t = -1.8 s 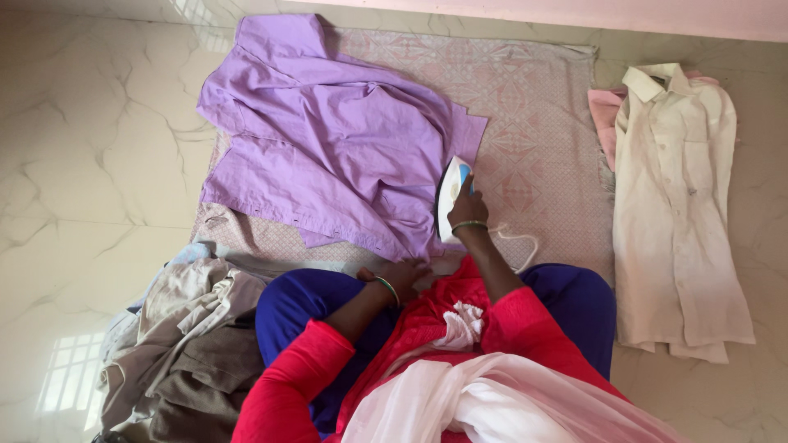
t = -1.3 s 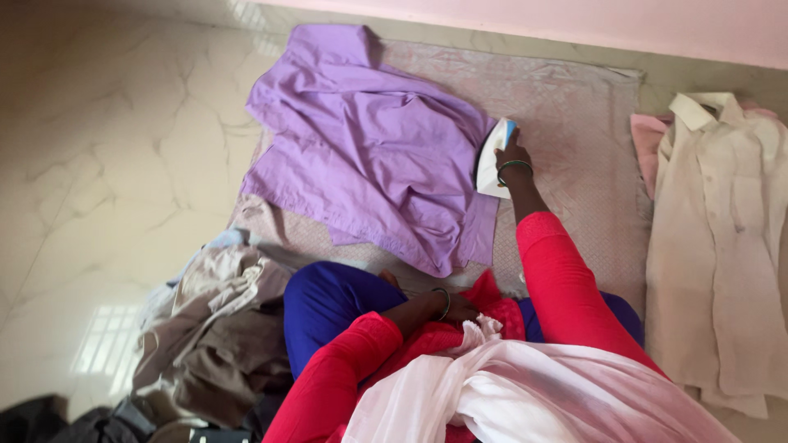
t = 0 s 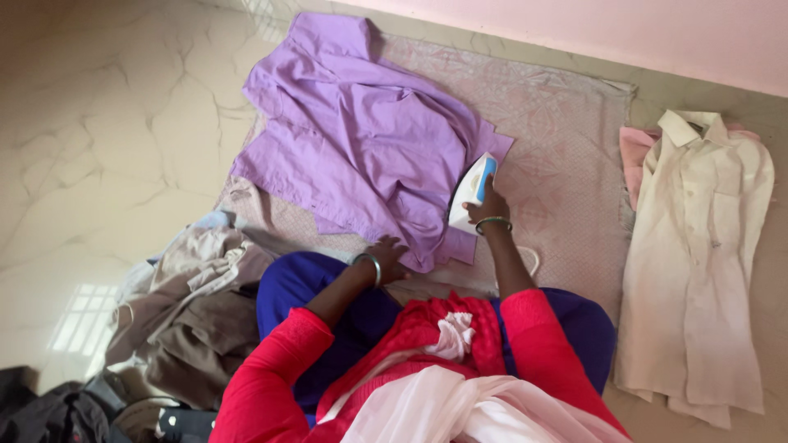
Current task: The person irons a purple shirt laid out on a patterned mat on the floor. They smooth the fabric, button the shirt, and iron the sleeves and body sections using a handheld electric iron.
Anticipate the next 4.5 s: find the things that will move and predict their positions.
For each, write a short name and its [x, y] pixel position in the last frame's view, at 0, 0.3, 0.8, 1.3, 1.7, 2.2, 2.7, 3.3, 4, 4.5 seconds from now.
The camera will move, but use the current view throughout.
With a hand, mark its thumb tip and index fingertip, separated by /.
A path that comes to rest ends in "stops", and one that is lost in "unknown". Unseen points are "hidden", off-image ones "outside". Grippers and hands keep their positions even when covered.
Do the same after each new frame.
white and blue electric iron: [474, 192] [484, 154] [489, 175] [465, 227] [481, 183] [489, 159] [470, 221] [475, 206] [492, 158] [466, 224]
left hand: [405, 278]/[405, 249] [395, 265]/[403, 230] [389, 248]/[396, 238] [398, 274]/[412, 255] [398, 272]/[404, 258] [393, 266]/[397, 257] [402, 266]/[408, 256] [408, 288]/[429, 270] [412, 289]/[432, 270] [402, 247]/[403, 232]
right hand: [463, 207]/[493, 175] [478, 167]/[504, 131] [480, 188]/[510, 151] [454, 247]/[483, 211] [475, 198]/[498, 160] [482, 164]/[513, 132] [460, 236]/[492, 204] [468, 223]/[496, 187] [485, 164]/[517, 134] [466, 246]/[485, 203]

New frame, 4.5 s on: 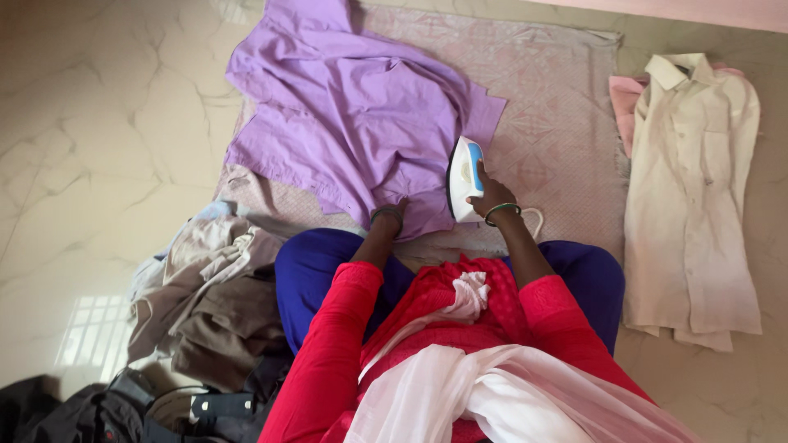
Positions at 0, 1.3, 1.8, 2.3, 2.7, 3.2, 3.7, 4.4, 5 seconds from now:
white and blue electric iron: [465, 180] [459, 180] [478, 132] [478, 123] [470, 176] [470, 176] [484, 122] [480, 168] [476, 176]
left hand: [405, 211]/[404, 198] [410, 225]/[404, 214] [433, 233]/[442, 209] [417, 232]/[440, 214] [417, 242]/[433, 223] [417, 247]/[431, 226] [425, 245]/[435, 223] [417, 240]/[427, 220] [409, 247]/[433, 214]
right hand: [467, 201]/[483, 157] [453, 196]/[480, 159] [473, 141]/[501, 107] [470, 132]/[501, 96] [462, 193]/[490, 155] [464, 194]/[489, 154] [480, 133]/[505, 99] [472, 180]/[502, 142] [470, 192]/[494, 154]

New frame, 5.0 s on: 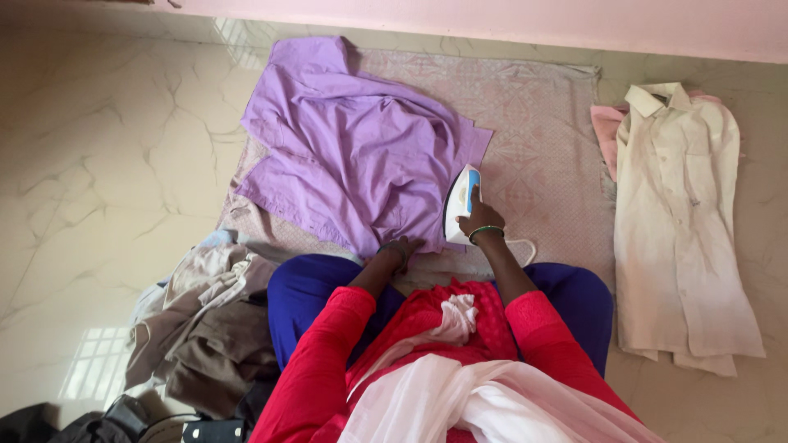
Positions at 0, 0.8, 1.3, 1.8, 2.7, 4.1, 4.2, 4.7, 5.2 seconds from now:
white and blue electric iron: [463, 204] [477, 150] [468, 201] [460, 220] [471, 145] [473, 149] [474, 145] [457, 189] [460, 212]
left hand: [401, 274]/[424, 242] [408, 271]/[428, 239] [406, 266]/[424, 237] [411, 261]/[432, 240] [405, 271]/[436, 245] [402, 276]/[433, 247] [403, 275]/[434, 248] [401, 274]/[424, 246] [422, 277]/[429, 249]
right hand: [458, 220]/[479, 184] [475, 162]/[493, 125] [467, 218]/[484, 179] [459, 239]/[474, 199] [464, 153]/[489, 118] [466, 158]/[494, 126] [468, 152]/[496, 122] [448, 200]/[477, 167] [453, 225]/[479, 189]

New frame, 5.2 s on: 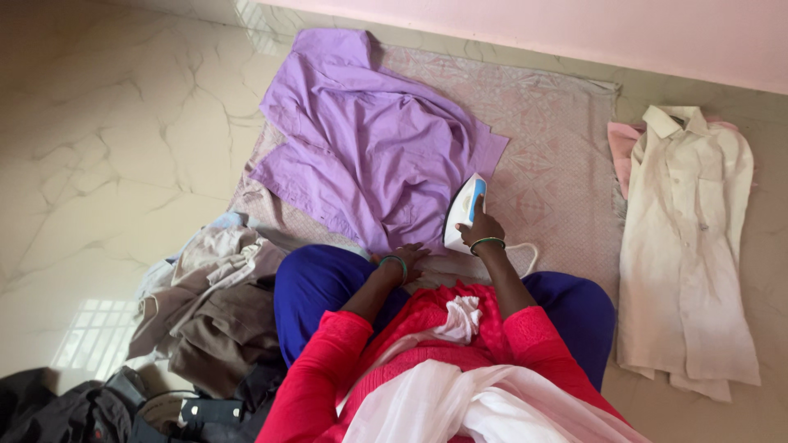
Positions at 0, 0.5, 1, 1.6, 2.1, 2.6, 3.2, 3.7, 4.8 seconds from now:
white and blue electric iron: [465, 214] [485, 161] [482, 166] [470, 217] [561, 153] [569, 150] [572, 143] stops
purple shirt: [372, 148] [372, 148] [372, 148] [372, 148] [372, 148] [372, 148] [372, 148] [372, 148] [375, 171]
left hand: [422, 276]/[431, 249] [424, 262]/[440, 244] [438, 241]/[448, 219] [437, 241]/[445, 217] [439, 287]/[442, 244] [443, 284]/[447, 240] [444, 280]/[452, 236] [442, 273]/[452, 237] [477, 240]/[487, 214]
right hand: [457, 227]/[486, 192] [478, 169]/[504, 135] [474, 171]/[503, 141] [469, 217]/[484, 221] [554, 178]/[573, 174] [553, 160]/[569, 148] [545, 166]/[569, 158] [453, 238]/[475, 235] [511, 227]/[512, 220]

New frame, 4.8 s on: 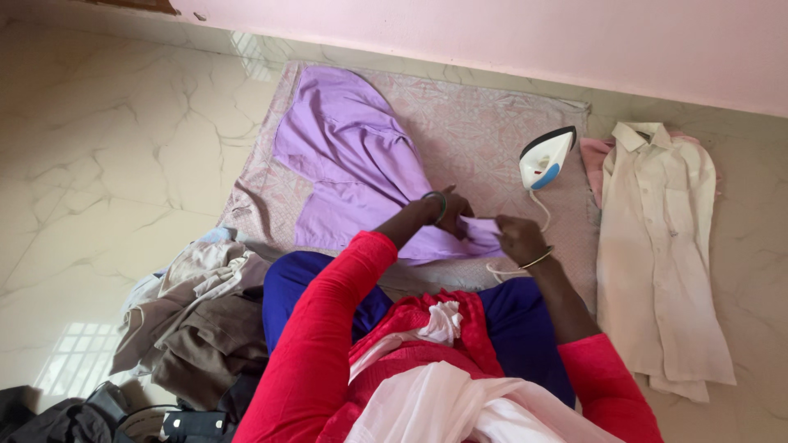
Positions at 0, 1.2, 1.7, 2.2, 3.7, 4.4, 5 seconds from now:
purple shirt: [363, 175] [473, 144] [425, 235] [428, 191] [426, 207] [419, 199] [417, 201]
left hand: [461, 244]/[472, 220] [300, 20]/outside [359, 146]/[363, 145] [376, 106]/[371, 99] [421, 108]/[418, 112] [355, 200]/[336, 192] [386, 224]/[387, 218]
right hand: [494, 232]/[495, 225] [722, 99]/[762, 66] [500, 141]/[498, 126] [483, 102]/[483, 97] [448, 103]/[453, 101] [484, 241]/[526, 231] [461, 276]/[455, 268]

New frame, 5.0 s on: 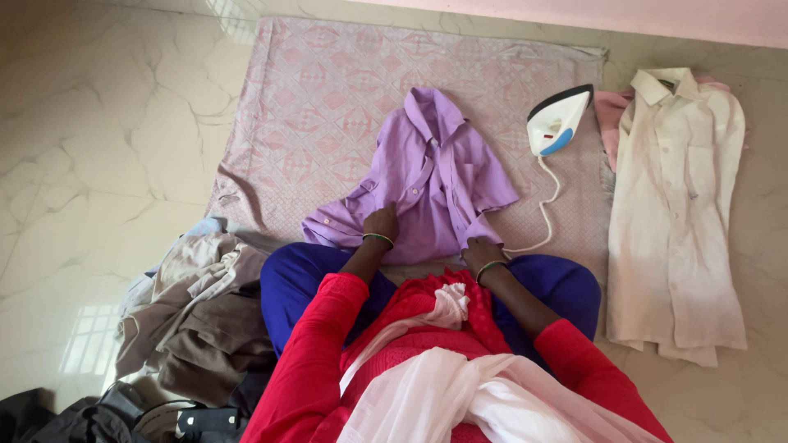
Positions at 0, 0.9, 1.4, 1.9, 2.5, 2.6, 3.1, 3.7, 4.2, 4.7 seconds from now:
purple shirt: [422, 187] [423, 199] [422, 208] stops
left hand: [392, 213]/[392, 206] [391, 266]/[389, 253] [426, 188]/[426, 185] [429, 168]/[425, 165] [434, 169]/[425, 173] [433, 169]/[430, 173] [438, 163]/[437, 166] [437, 163]/[436, 166] [436, 167]/[432, 169] [422, 163]/[424, 161]
right hand: [473, 262]/[465, 255] [462, 271]/[465, 252] [448, 191]/[460, 181] [440, 178]/[446, 182] [438, 173]/[443, 172] [440, 174]/[446, 173] [440, 168]/[442, 167] [447, 165]/[440, 165] [436, 168]/[441, 171] [452, 167]/[451, 166]

